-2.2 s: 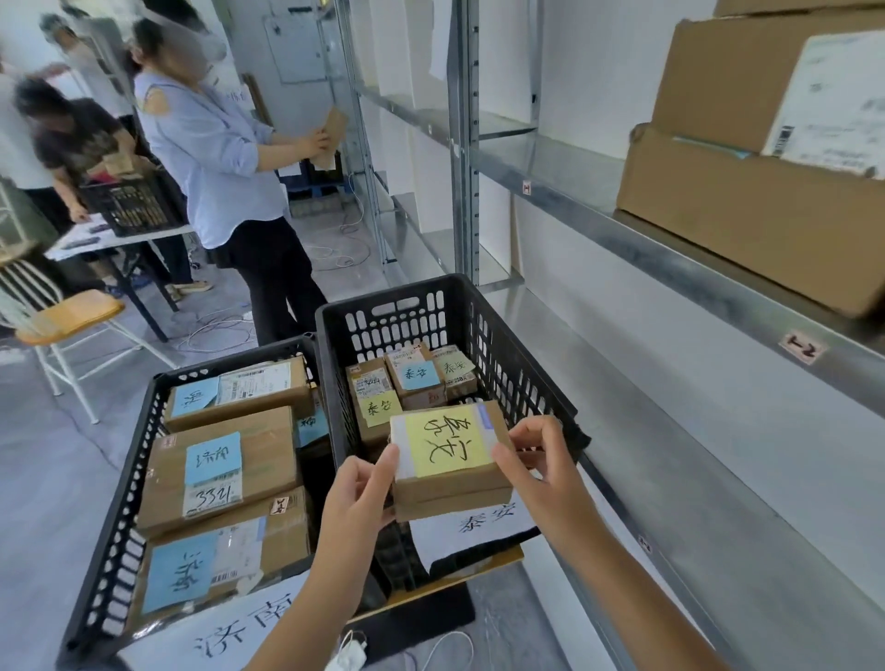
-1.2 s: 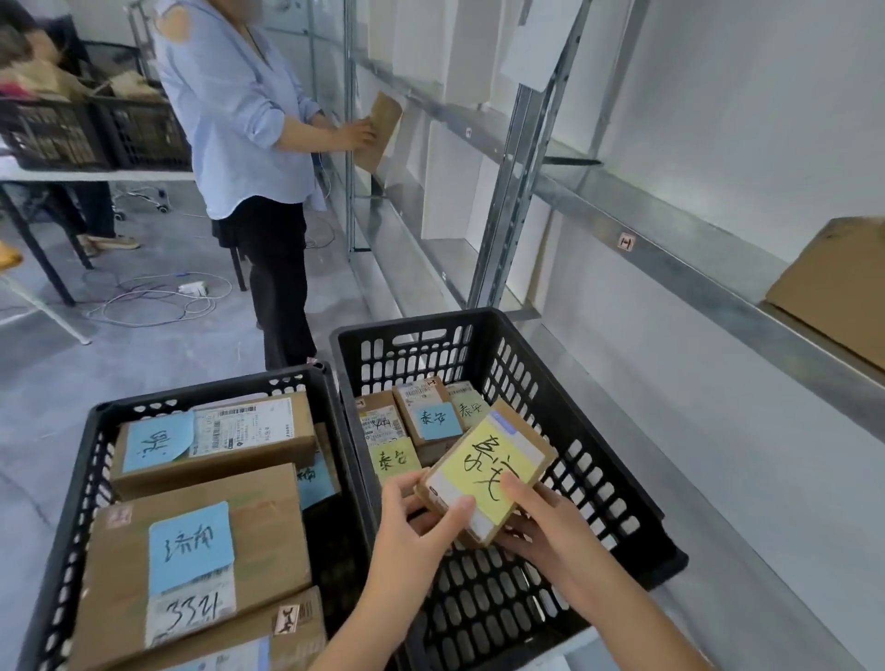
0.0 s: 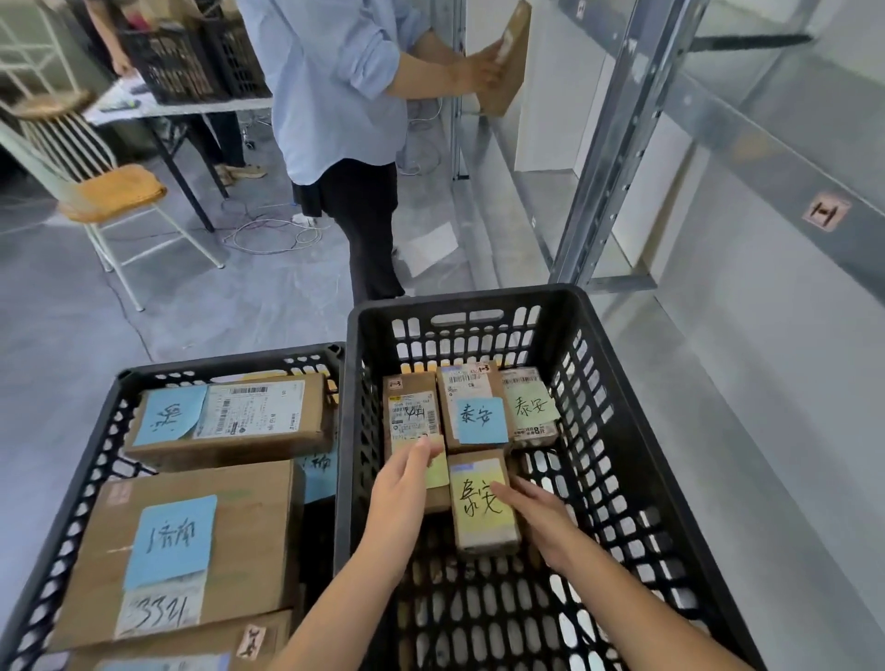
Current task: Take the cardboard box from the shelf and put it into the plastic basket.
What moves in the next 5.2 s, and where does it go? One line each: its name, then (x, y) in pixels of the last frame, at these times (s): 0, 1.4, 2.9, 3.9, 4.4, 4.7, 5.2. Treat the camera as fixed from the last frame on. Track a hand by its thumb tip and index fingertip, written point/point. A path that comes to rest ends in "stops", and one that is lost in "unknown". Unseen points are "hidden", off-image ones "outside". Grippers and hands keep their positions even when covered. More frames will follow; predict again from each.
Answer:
left hand: (423, 441)/(450, 442) (462, 640)/(486, 544) unknown
right hand: (487, 491)/(491, 483) (563, 654)/(588, 575) unknown

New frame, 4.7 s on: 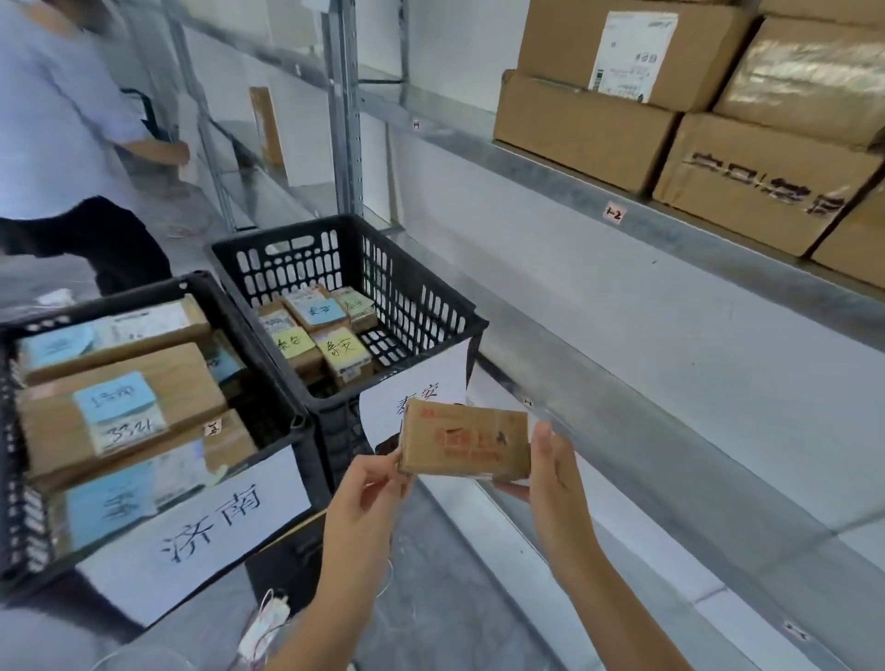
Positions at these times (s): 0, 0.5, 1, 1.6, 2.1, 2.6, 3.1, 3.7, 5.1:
small cardboard box with pink note: (465, 441) (430, 385) (363, 297) (391, 292) (382, 306) (382, 329) stops
left hand: (403, 480)/(406, 486) (360, 393)/(377, 414) (308, 304)/(314, 319) (263, 284)/(278, 282) (289, 255)/(303, 250) (303, 264)/(316, 257) (315, 271)/(328, 270) (321, 274)/(326, 261) outside
right hand: (537, 425)/(511, 439) (465, 388)/(481, 395) (390, 296)/(409, 292) (390, 270)/(407, 283) (382, 295)/(394, 315) (382, 324)/(385, 346) (370, 335)/(383, 350) (382, 270)/(388, 259) outside

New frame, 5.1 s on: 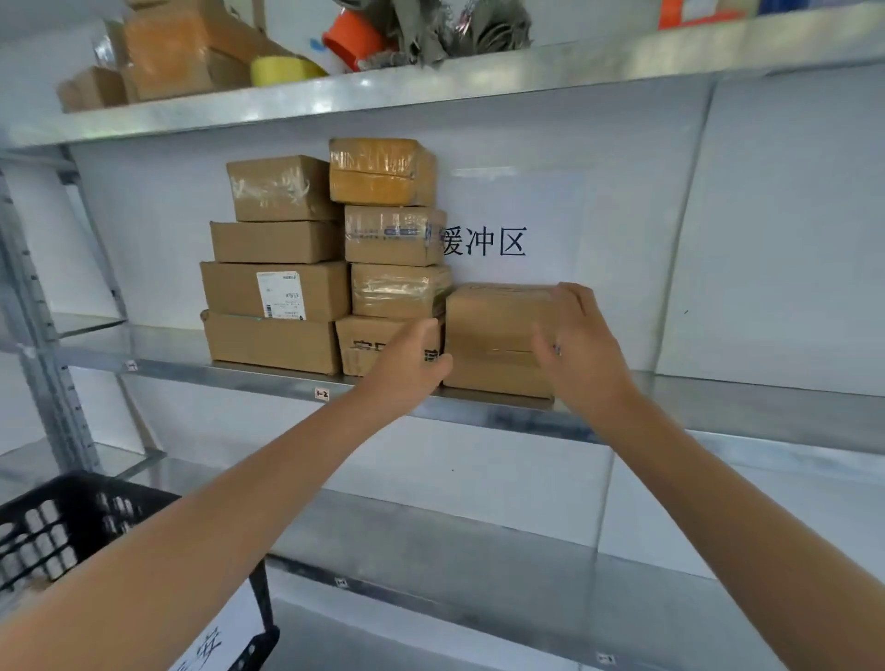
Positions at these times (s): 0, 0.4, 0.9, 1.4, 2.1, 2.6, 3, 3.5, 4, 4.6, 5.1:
large printed cardboard box with green note: (501, 340) (504, 339) (528, 352) (523, 269) (449, 264) (436, 343) (430, 388) (356, 466) (107, 599) outside outside
left hand: (447, 353)/(435, 317) (468, 343)/(451, 314) (465, 299)/(470, 340) (439, 269)/(436, 266) (356, 337)/(350, 286) (341, 394)/(342, 360) (329, 393)/(354, 379) (276, 489)/(283, 489) outside outside outside
right hand: (536, 327)/(551, 295) (544, 310)/(545, 330) (600, 292)/(575, 339) (596, 273)/(604, 289) (489, 344)/(525, 274) (481, 385)/(506, 348) (450, 467)/(498, 373) (398, 446)/(424, 414) (151, 570)/(173, 523) outside outside

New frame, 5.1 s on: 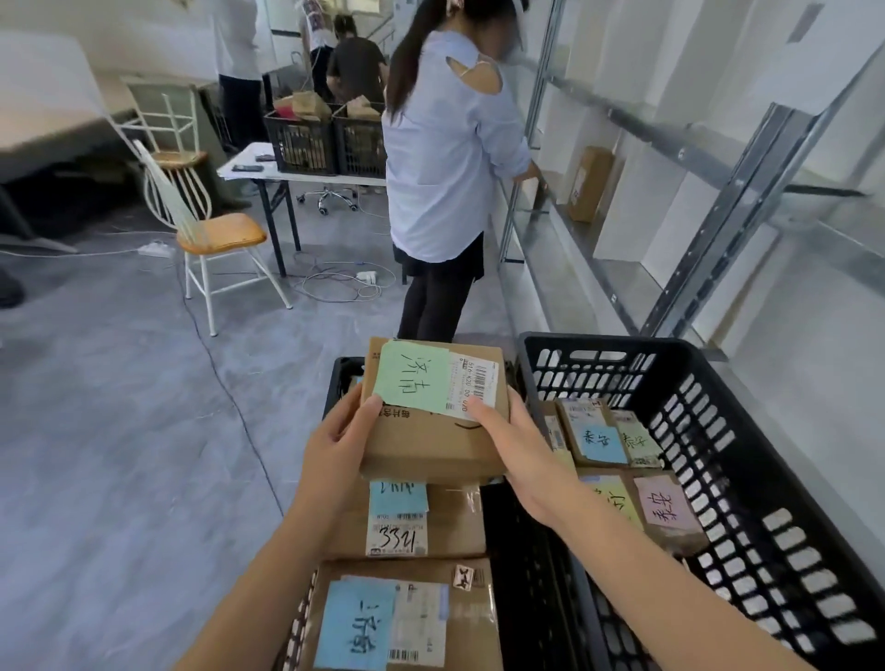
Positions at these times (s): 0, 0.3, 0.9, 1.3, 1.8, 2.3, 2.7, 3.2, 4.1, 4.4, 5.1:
large printed cardboard box with green note: (433, 411) (409, 392) (401, 408) (391, 452) (453, 485) (395, 605) (374, 636) (369, 626) (384, 636) stops
left hand: (376, 395)/(375, 375) (356, 375)/(368, 372) (340, 376)/(361, 387) (335, 420)/(351, 421) (391, 464)/(383, 446) (318, 516)/(333, 516) (307, 531)/(331, 538) (307, 519)/(321, 540) outside/(816, 561) outside unknown
right hand: (467, 398)/(481, 376) (434, 377)/(446, 365) (424, 375)/(435, 372) (419, 419)/(441, 405) (479, 398)/(473, 407) (440, 527)/(439, 520) (431, 559)/(434, 548) (430, 545)/(439, 573) outside unknown

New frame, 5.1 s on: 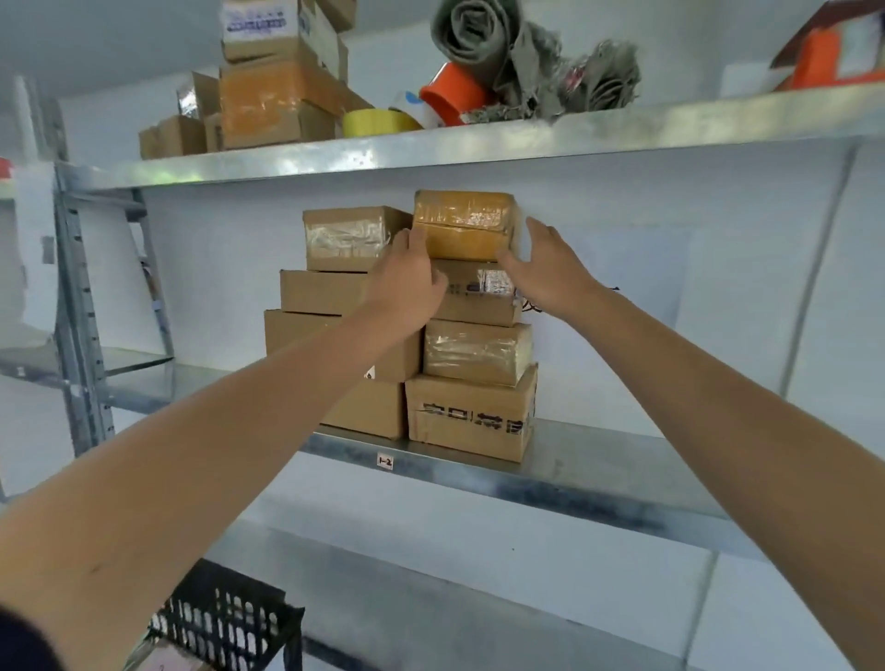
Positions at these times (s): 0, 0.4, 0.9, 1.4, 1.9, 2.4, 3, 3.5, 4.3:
cardboard box wrapped in orange tape: (465, 226) (465, 222) (424, 302) (360, 536) outside outside outside outside outside
left hand: (435, 267)/(420, 230) (442, 246)/(432, 232) (350, 322)/(358, 295) (264, 536)/(293, 549) outside outside outside outside outside
right hand: (501, 248)/(517, 217) (508, 250)/(505, 234) (496, 306)/(489, 312) (411, 505)/(426, 497) (350, 630)/(356, 605) outside/(306, 665) outside (166, 651)/(178, 653) outside

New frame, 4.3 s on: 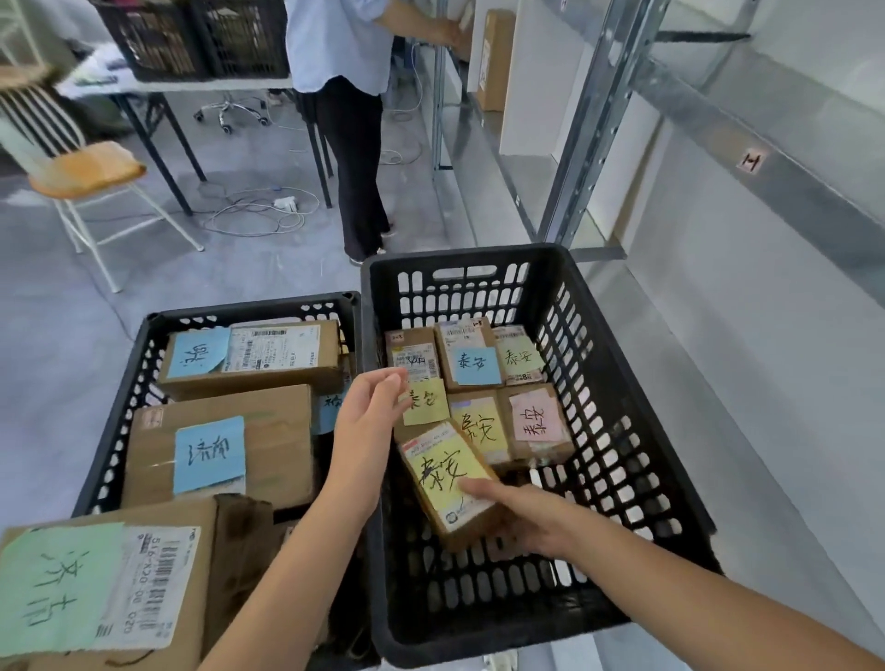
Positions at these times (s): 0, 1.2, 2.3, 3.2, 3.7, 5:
cardboard box wrapped in orange tape: (451, 481) (429, 494) (424, 572) stops
left hand: (392, 379)/(406, 372) (412, 365)/(427, 359) outside unknown
right hand: (458, 492)/(466, 500) (452, 460)/(473, 486) outside unknown

